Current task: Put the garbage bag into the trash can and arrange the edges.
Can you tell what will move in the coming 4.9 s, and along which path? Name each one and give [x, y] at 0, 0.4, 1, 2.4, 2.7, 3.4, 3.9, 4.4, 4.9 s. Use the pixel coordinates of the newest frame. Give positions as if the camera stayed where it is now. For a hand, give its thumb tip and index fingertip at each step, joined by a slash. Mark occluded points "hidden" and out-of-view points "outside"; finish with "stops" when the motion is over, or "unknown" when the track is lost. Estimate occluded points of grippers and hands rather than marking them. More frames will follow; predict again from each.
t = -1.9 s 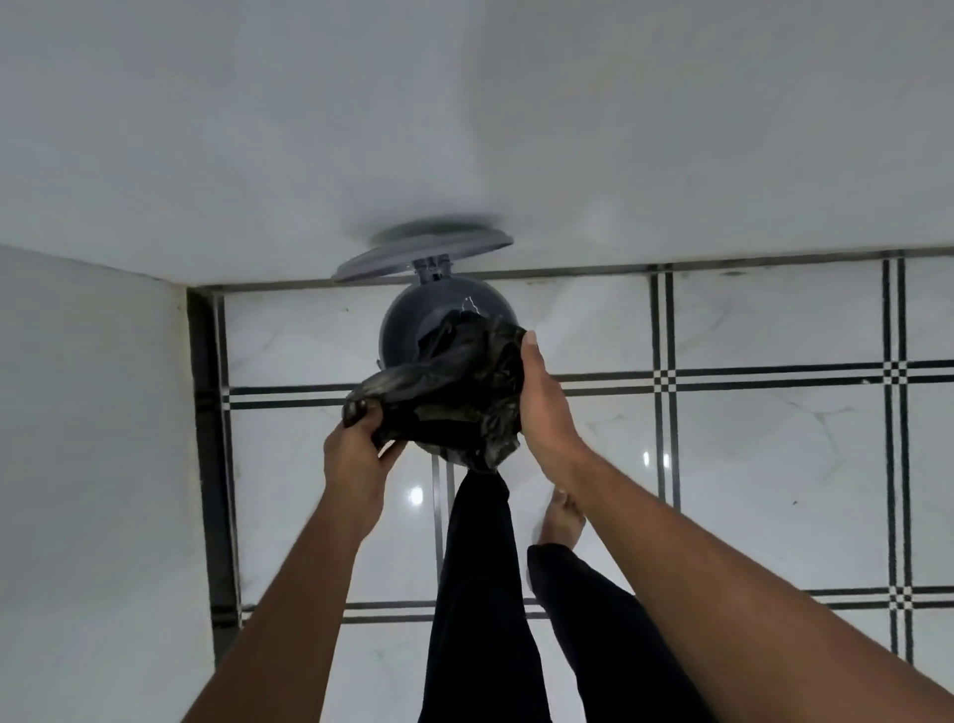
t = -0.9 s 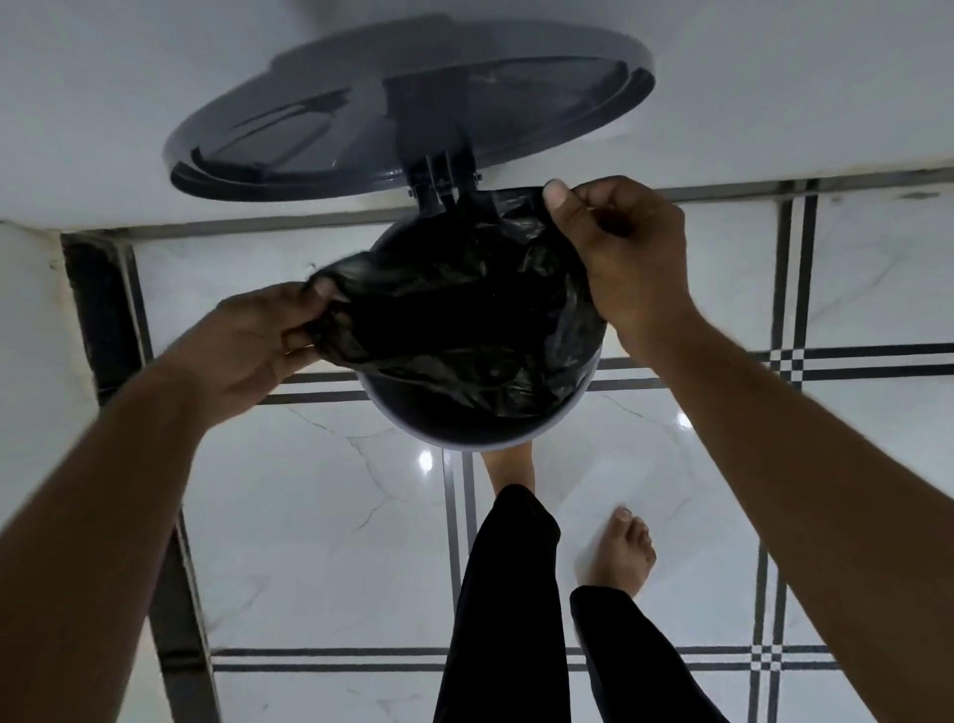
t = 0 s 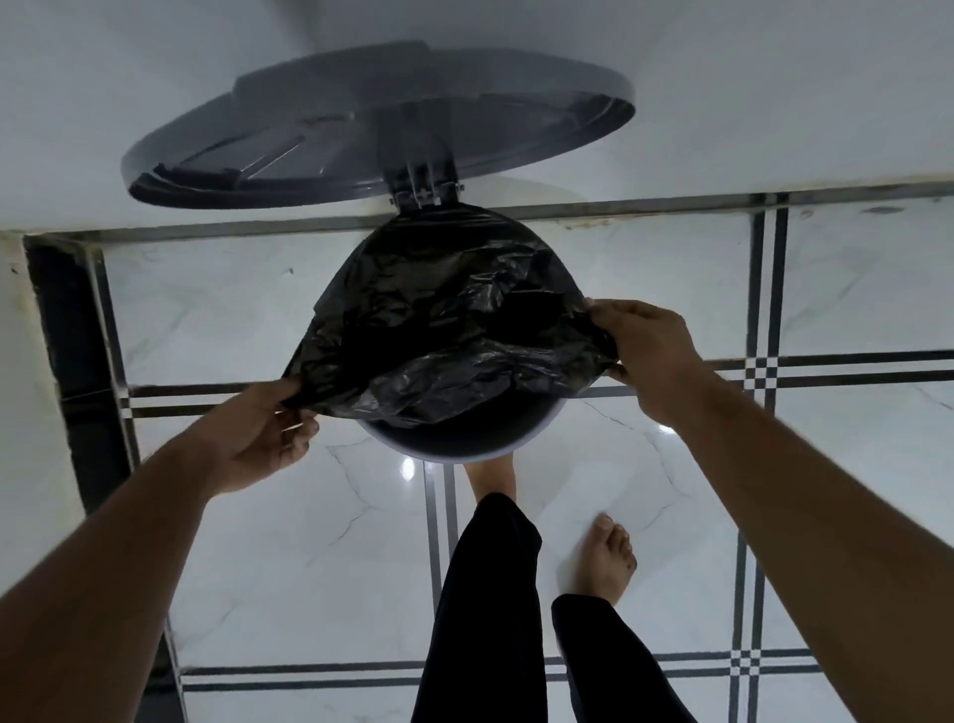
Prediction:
black plastic garbage bag: [452, 321] [451, 316] [450, 332] [437, 310] [429, 311] [443, 297] [459, 319] [466, 324] [471, 335]
left hand: [303, 389]/[311, 395] [335, 424]/[345, 410] [359, 426]/[325, 448] [483, 323]/[427, 301] [468, 336]/[440, 322] [484, 342]/[446, 308] [379, 412]/[372, 431] [359, 459]/[363, 454] [348, 427]/[339, 432]
right hand: [590, 315]/[585, 317] [579, 372]/[590, 385] [588, 396]/[589, 411] [570, 287]/[565, 285] [572, 288]/[564, 315] [570, 287]/[565, 313] [548, 376]/[551, 395] [569, 389]/[569, 387] [582, 411]/[585, 413]

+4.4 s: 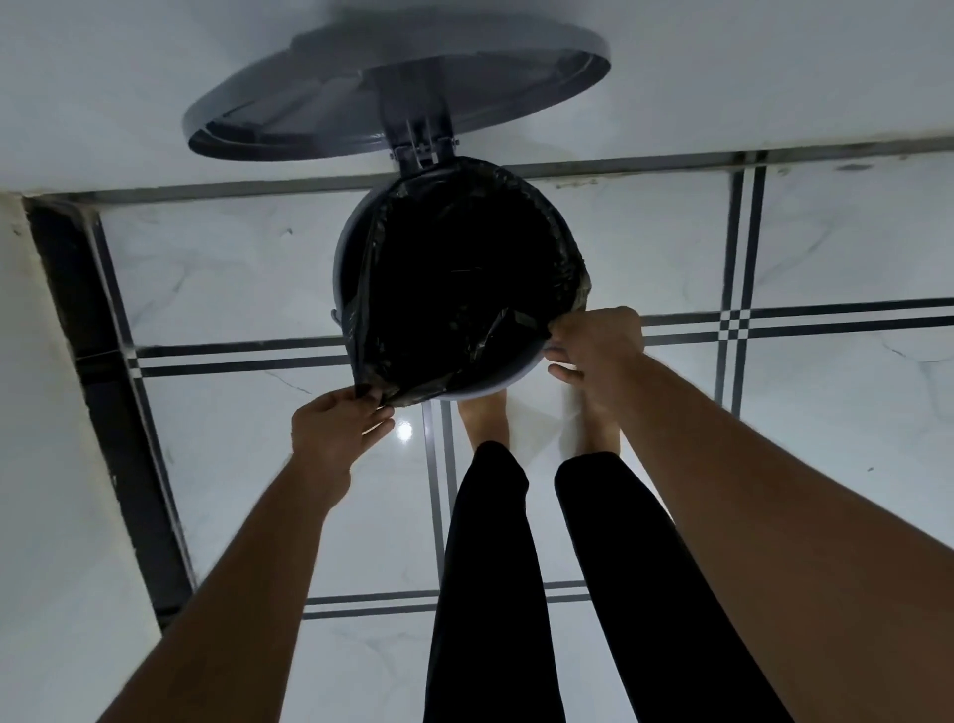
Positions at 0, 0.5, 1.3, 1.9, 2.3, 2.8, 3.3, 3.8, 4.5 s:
black plastic garbage bag: [465, 277] [469, 289] [466, 287] [448, 274] [455, 276] [452, 271] [438, 265] [429, 263] [451, 279]
left hand: [372, 402]/[375, 397] [357, 376]/[349, 380] [366, 263]/[355, 279] [347, 193]/[356, 201] [338, 256]/[353, 255] [449, 284]/[445, 296] unknown
right hand: [559, 335]/[559, 334] [570, 356]/[573, 358] [521, 154]/[521, 163] [529, 143]/[521, 177] [565, 294]/[567, 322] [567, 221]/[548, 237] [560, 213]/[537, 238] [553, 212]/[539, 226] [550, 236]/[556, 224]

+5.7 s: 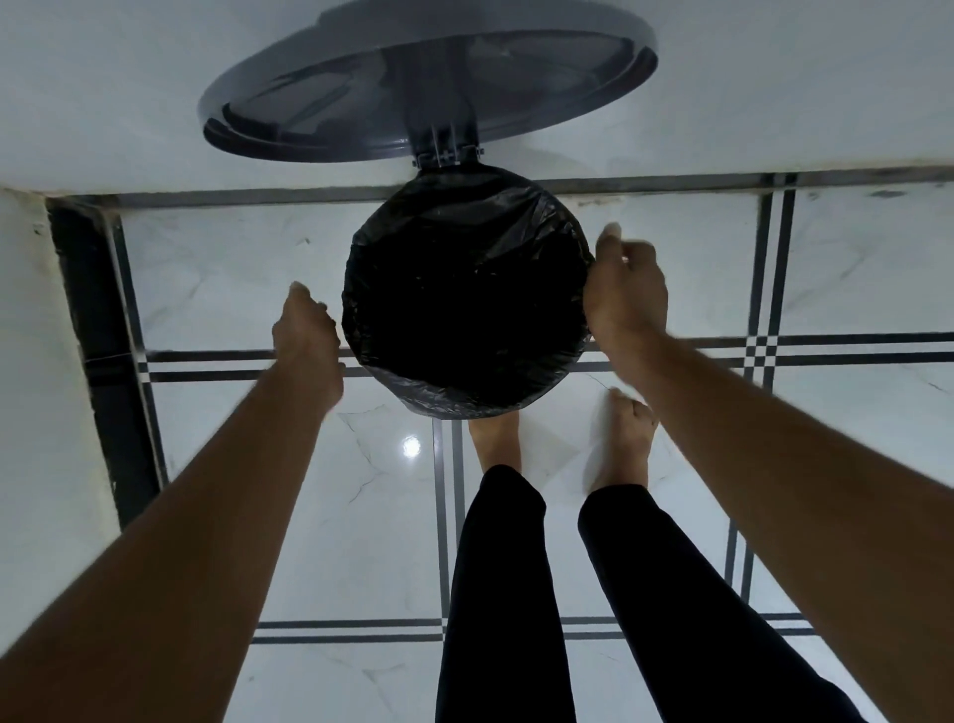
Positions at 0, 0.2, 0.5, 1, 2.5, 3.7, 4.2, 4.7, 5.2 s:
left hand: [305, 287]/[337, 304] [343, 344]/[378, 372] [340, 345]/[398, 364] [332, 346]/[379, 365] [480, 317]/[484, 318] [375, 180]/[393, 225] [379, 182]/[399, 210] [326, 221]/[337, 251] [316, 277]/[350, 297]
right hand: [616, 226]/[609, 250] [624, 288]/[599, 311] [612, 291]/[579, 310] [623, 273]/[616, 300] [571, 210]/[576, 226] [537, 139]/[538, 170] [548, 150]/[539, 182] [576, 172]/[568, 211] [622, 222]/[624, 252]

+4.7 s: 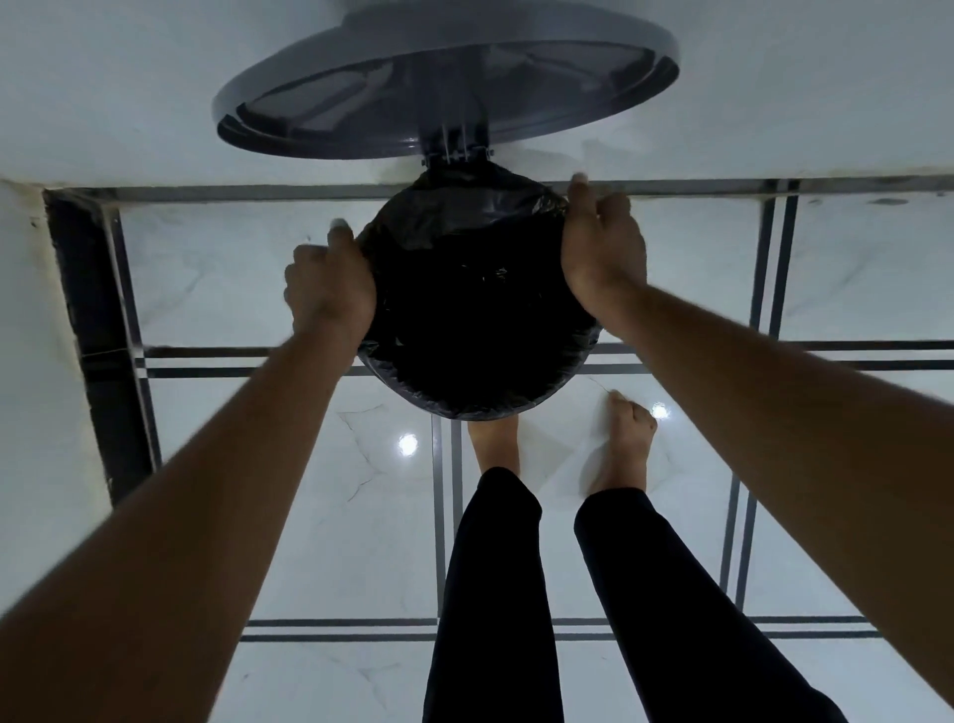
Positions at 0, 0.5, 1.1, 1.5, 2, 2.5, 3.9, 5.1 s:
left hand: [331, 222]/[341, 251] [320, 278]/[353, 298] [323, 347]/[350, 356] [397, 190]/[402, 206] [400, 162]/[413, 195] [349, 190]/[364, 218] [312, 256]/[330, 288] [334, 369]/[361, 389]
right hand: [583, 177]/[573, 215] [628, 228]/[628, 258] [631, 282]/[612, 318] [536, 151]/[526, 183] [528, 139]/[525, 180] [560, 164]/[566, 195] [597, 226]/[622, 229] [631, 293]/[620, 312]

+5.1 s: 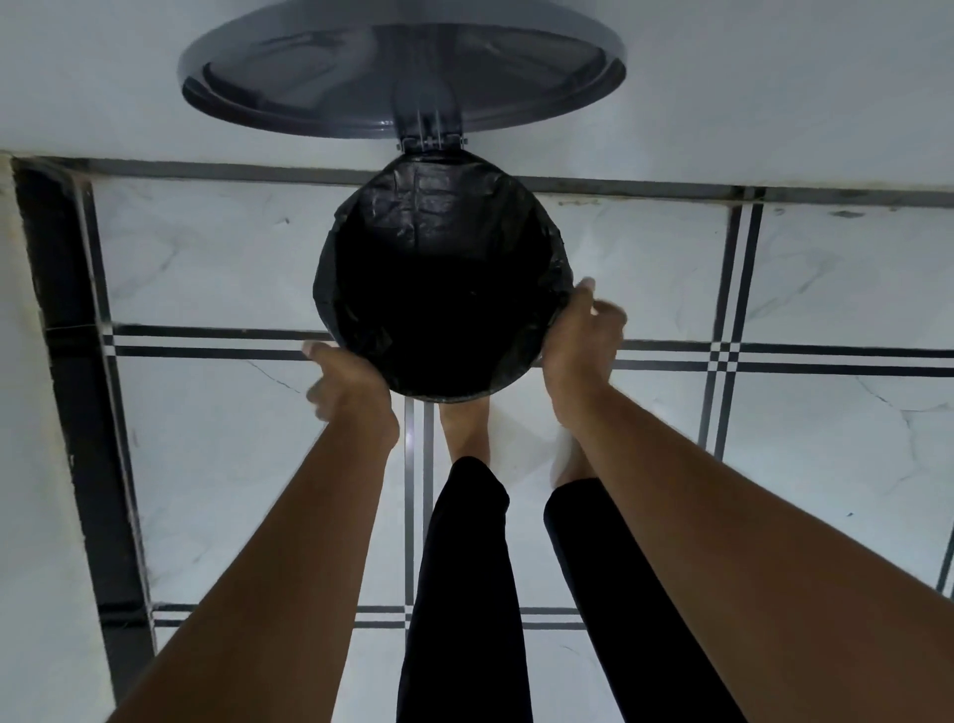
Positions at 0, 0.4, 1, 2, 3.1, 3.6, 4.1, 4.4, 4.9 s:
black plastic garbage bag: [443, 276] [452, 282] [452, 279] [428, 264] [426, 264] [440, 258] [449, 282] [454, 281] [453, 275]
left hand: [304, 346]/[332, 370] [386, 173]/[377, 184] [381, 165]/[382, 178] unknown
right hand: [593, 283]/[585, 302] [499, 138]/[495, 169] [509, 151]/[505, 173] [548, 201]/[548, 250] [548, 205]/[532, 234] [546, 205]/[528, 230] [565, 262]/[552, 294] [563, 273]/[549, 275] [529, 198]/[518, 212]

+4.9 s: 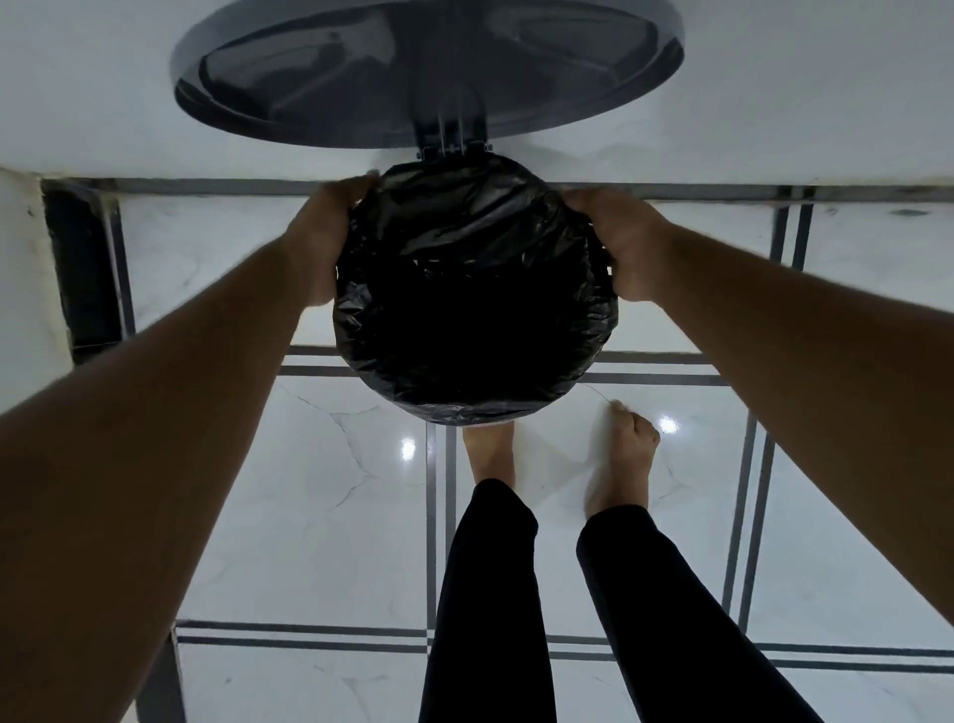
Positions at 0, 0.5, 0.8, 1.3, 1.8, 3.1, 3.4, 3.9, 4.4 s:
left hand: [386, 189]/[413, 217] [406, 176]/[420, 202] [421, 178]/[421, 217] [284, 280]/[332, 305] [331, 352]/[377, 373] [423, 423]/[437, 408] [421, 413]/[434, 403] [351, 396]/[384, 391] [314, 234]/[350, 264]
right hand: [557, 204]/[546, 220] [560, 211]/[547, 226] [544, 219]/[529, 235] [619, 266]/[600, 282] [588, 336]/[566, 333] [542, 409]/[538, 393] [544, 400]/[541, 390] [635, 319]/[602, 327] [596, 223]/[564, 261]

